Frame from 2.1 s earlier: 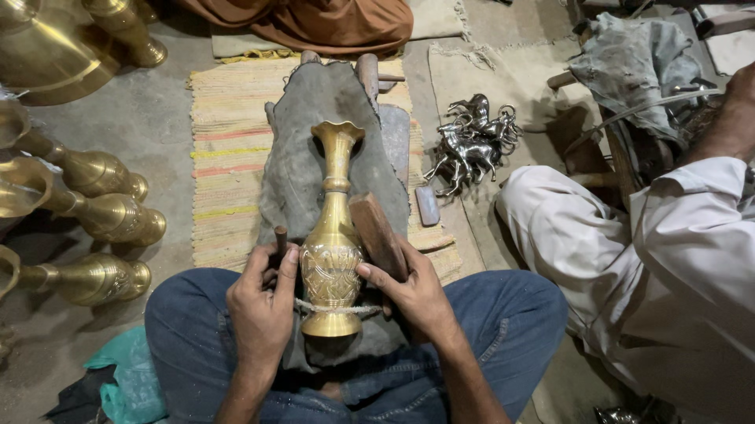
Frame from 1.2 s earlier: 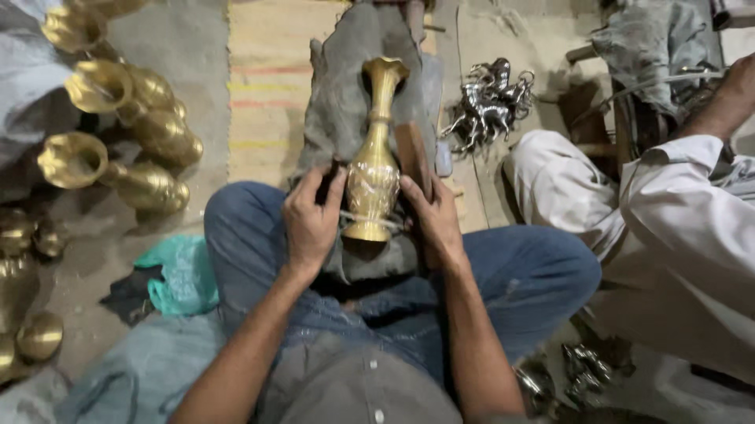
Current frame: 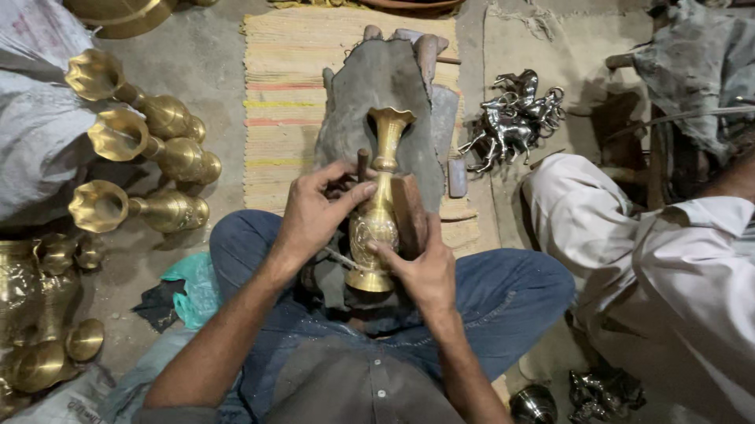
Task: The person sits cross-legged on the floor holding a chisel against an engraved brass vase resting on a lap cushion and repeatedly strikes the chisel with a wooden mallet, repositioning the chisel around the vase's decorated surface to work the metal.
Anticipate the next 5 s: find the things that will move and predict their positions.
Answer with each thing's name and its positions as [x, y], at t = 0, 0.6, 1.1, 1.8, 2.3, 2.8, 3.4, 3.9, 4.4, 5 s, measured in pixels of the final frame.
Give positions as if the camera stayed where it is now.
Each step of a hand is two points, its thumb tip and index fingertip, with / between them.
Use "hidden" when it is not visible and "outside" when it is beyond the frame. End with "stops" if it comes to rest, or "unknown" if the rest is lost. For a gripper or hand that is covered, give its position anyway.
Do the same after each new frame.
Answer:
small metal chisel: [362, 166] [396, 180] [429, 180] [439, 193] [436, 193] [430, 187] [423, 184] [417, 182] [412, 180] [400, 183]
wooden block mallet: [409, 221] [415, 218] [470, 193] [476, 205] [489, 203] [492, 188] [489, 174] [486, 183] [458, 178] [449, 172]
left hand: [369, 188]/[367, 175] [410, 195]/[407, 177] [428, 199]/[422, 178] [433, 214]/[434, 189] [429, 212]/[429, 188] [425, 210]/[424, 186] [418, 205]/[416, 188] [414, 206]/[413, 187] [408, 204]/[407, 182] [398, 206]/[393, 183]
right hand: [376, 246]/[416, 221] [384, 244]/[404, 209] [458, 218]/[474, 188] [471, 204]/[480, 197] [466, 200]/[475, 203] [458, 208]/[472, 193] [465, 199]/[473, 197] [462, 202]/[474, 192] [464, 193]/[471, 168] [460, 191]/[467, 167]

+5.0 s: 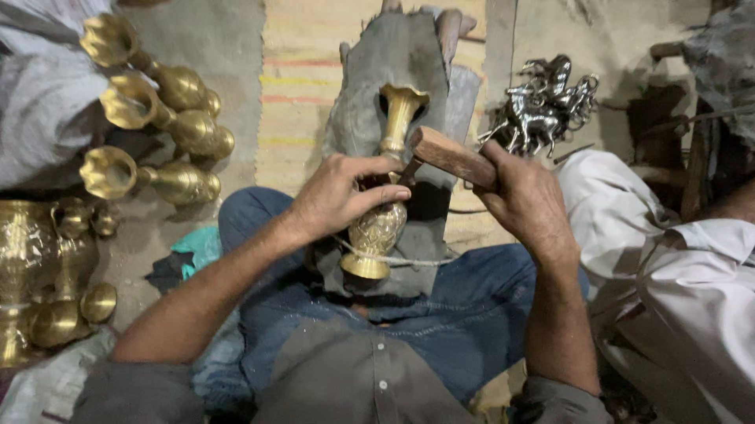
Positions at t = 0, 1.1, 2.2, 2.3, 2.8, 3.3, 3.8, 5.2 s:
small metal chisel: [408, 172] [347, 188] [357, 193] [362, 193] [378, 186] [401, 171] [405, 176] [436, 172]
wooden block mallet: [464, 164] [472, 91] [478, 125] [493, 125] [508, 126] [481, 105] [480, 147] [494, 161]
left hand: [404, 197]/[401, 171] [376, 190]/[357, 179] [387, 194]/[371, 183] [388, 196]/[372, 178] [401, 193]/[384, 165] [417, 189]/[397, 173] [428, 189]/[412, 158] [441, 196]/[430, 163]
right hand: [475, 185]/[484, 159] [453, 87]/[457, 74] [466, 133]/[466, 104] [477, 124]/[469, 101] [488, 131]/[491, 109] [493, 138]/[505, 115] [503, 157]/[511, 133] [503, 180]/[516, 161]

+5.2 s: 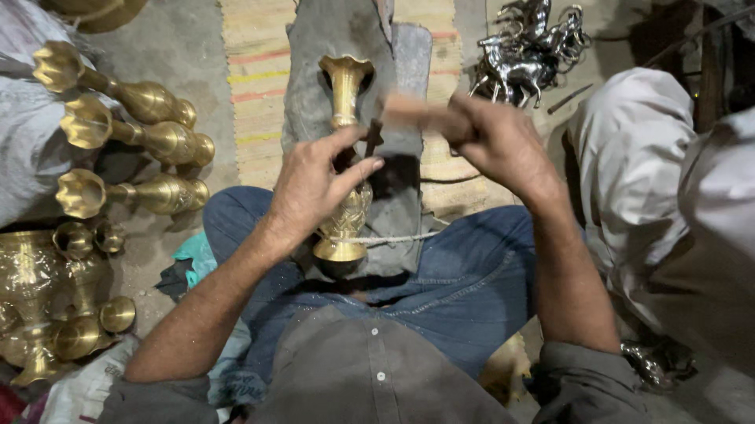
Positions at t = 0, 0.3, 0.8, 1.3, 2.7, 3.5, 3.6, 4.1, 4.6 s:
small metal chisel: [370, 141] [375, 145] [374, 153] [380, 161] [382, 175] [382, 179] [382, 183] [377, 187] [315, 161]
wooden block mallet: [440, 120] [463, 92] [437, 135] [450, 138] [466, 149] [480, 147] [446, 163] [454, 173] [439, 162]
left hand: [378, 165]/[364, 133] [378, 170]/[369, 138] [379, 173]/[371, 141] [380, 185]/[373, 152] [383, 199]/[380, 164] [382, 203]/[377, 171] [379, 205]/[371, 180] [382, 207]/[376, 178] [343, 167]/[336, 142]
right hand: [453, 138]/[463, 116] [458, 142]/[462, 130] [457, 149]/[466, 127] [471, 152]/[469, 129] [474, 177]/[479, 159] [469, 182]/[481, 151] [469, 184]/[474, 163] [480, 194]/[483, 168] [413, 197]/[429, 174]

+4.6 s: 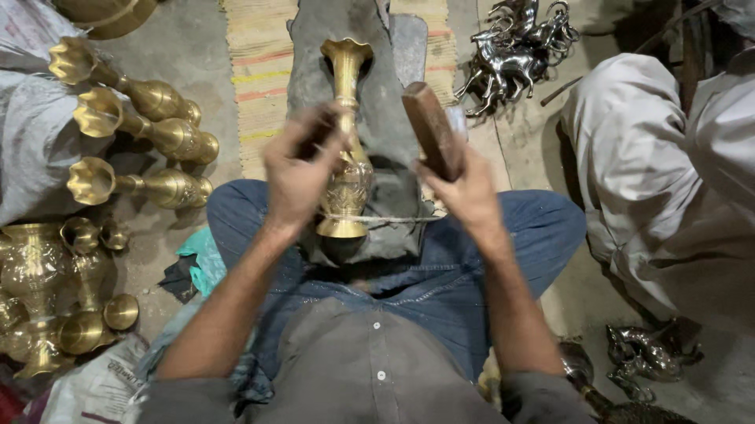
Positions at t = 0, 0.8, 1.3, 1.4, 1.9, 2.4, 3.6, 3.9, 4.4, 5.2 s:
small metal chisel: [321, 127] [349, 151] [361, 153] [361, 152] [362, 155] [363, 156] [360, 173] [359, 178] [353, 189] [334, 200]
wooden block mallet: [436, 137] [440, 146] [445, 139] [458, 126] [434, 156] [457, 151] [433, 175] [452, 177] [485, 186] [429, 207]
left hand: [346, 132]/[340, 109] [348, 171]/[349, 140] [356, 178]/[362, 144] [357, 177]/[364, 144] [358, 177]/[365, 144] [356, 181]/[364, 148] [351, 195]/[366, 167] [347, 198]/[367, 174] [340, 205]/[362, 185] [323, 207]/[347, 191]
right hand: [413, 171]/[427, 149] [415, 177]/[439, 163] [443, 161]/[455, 137] [450, 167]/[456, 147] [451, 171]/[459, 150] [445, 168]/[459, 145] [449, 180]/[458, 165] [448, 179]/[468, 178] [451, 174]/[462, 189] [432, 175]/[442, 179]

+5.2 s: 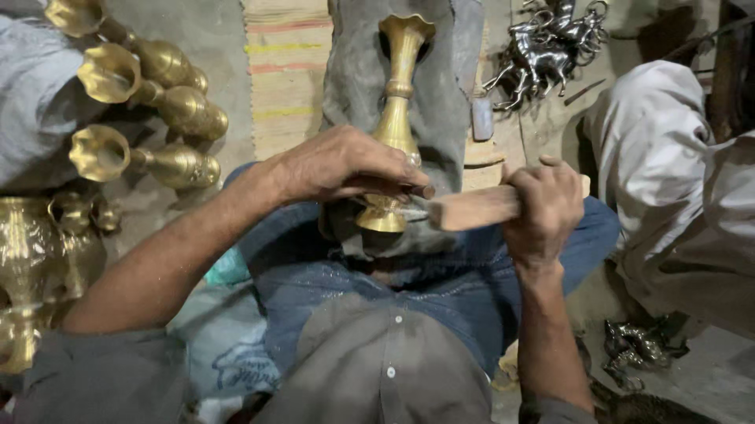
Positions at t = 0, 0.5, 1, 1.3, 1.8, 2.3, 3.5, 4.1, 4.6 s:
small metal chisel: [415, 192] [410, 191] [340, 151] [359, 157] [433, 154] [443, 159] [449, 165] [442, 171] [440, 171]
wooden block mallet: [501, 204] [524, 198] [433, 154] [443, 158] [486, 139] [519, 149] [531, 157] [497, 167] [517, 160]
left hand: [400, 199]/[433, 183] [384, 201]/[419, 178] [347, 151]/[342, 133] [364, 166]/[353, 145] [431, 175]/[430, 141] [440, 183]/[446, 151] [440, 188]/[446, 157] [433, 192]/[444, 160] [427, 192]/[440, 161]
right hand: [507, 170]/[522, 175] [518, 162]/[531, 163] [407, 185]/[443, 153] [413, 181]/[421, 159] [461, 170]/[487, 143] [532, 172]/[546, 136] [514, 169]/[532, 153] [524, 182]/[528, 160] [511, 168]/[528, 154]

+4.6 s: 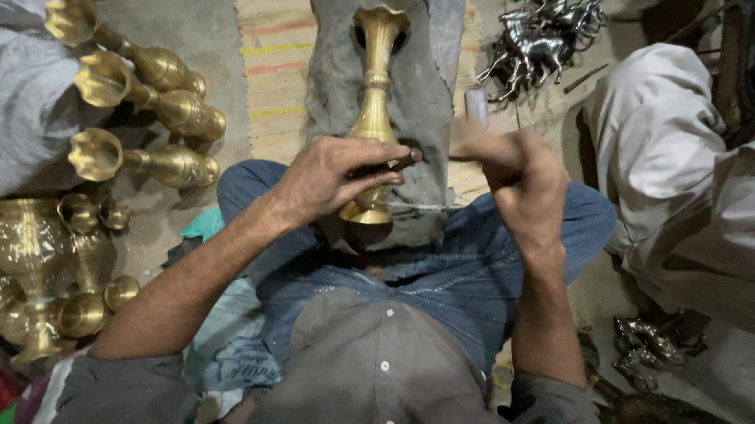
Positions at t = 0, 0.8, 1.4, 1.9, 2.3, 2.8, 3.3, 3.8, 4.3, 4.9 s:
engraved brass vase: [372, 125] [372, 125] [372, 125] [372, 125] [372, 125] [360, 130] [371, 143] stops
small metal chisel: [407, 161] [388, 172] [399, 165] [390, 172] [359, 173] [319, 153] [354, 97] [401, 86] [401, 91] [396, 92]
wooden block mallet: [490, 148] [502, 144] [511, 152] [538, 139] [465, 160] [407, 153] [456, 130] [465, 78] [461, 85] [497, 41]
left hand: [395, 182]/[407, 151] [384, 191]/[398, 158] [386, 188]/[400, 156] [382, 191]/[397, 162] [359, 175]/[366, 153] [325, 161]/[320, 148] [368, 122]/[361, 89] [401, 114]/[401, 86] [401, 119]/[400, 91] [397, 120]/[389, 87]
right hand: [484, 156]/[499, 141] [484, 148]/[503, 139] [483, 149]/[496, 143] [485, 155]/[499, 146] [469, 168]/[474, 143] [383, 183]/[401, 162] [432, 154]/[449, 137] [480, 110]/[488, 71] [475, 98]/[484, 84] [471, 97]/[481, 82]

